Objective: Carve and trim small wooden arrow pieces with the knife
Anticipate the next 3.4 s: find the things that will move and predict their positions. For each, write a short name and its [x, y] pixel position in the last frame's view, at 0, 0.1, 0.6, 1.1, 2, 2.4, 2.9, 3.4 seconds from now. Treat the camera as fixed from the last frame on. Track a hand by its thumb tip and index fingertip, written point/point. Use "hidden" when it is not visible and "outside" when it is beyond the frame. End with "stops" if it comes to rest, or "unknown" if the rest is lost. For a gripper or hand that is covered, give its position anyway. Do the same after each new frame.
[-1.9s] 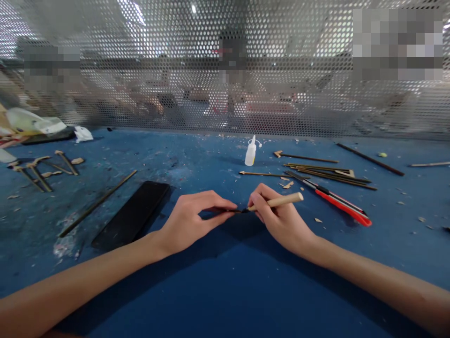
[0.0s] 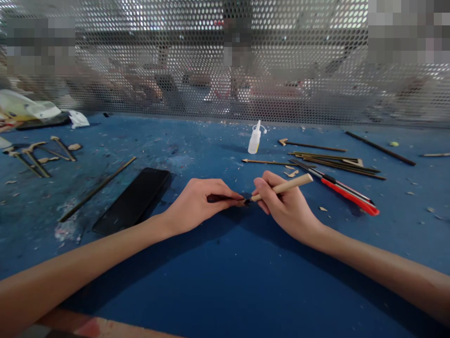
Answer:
wooden-handled carving knife: [281, 189] [281, 189] [278, 185] [277, 183] [273, 186] [272, 186] [271, 188] [274, 238]
left hand: [237, 202]/[244, 199] [237, 202]/[244, 199] [239, 200]/[247, 197] [238, 204]/[240, 193] [237, 207]/[242, 205] [237, 206]/[242, 205] [239, 204]/[241, 205] [280, 202]/[283, 202]
right hand: [254, 179]/[268, 199] [254, 180]/[268, 199] [252, 180]/[260, 198] [255, 176]/[264, 195] [251, 180]/[263, 196] [250, 182]/[263, 197] [249, 182]/[259, 197] [257, 189]/[271, 195]

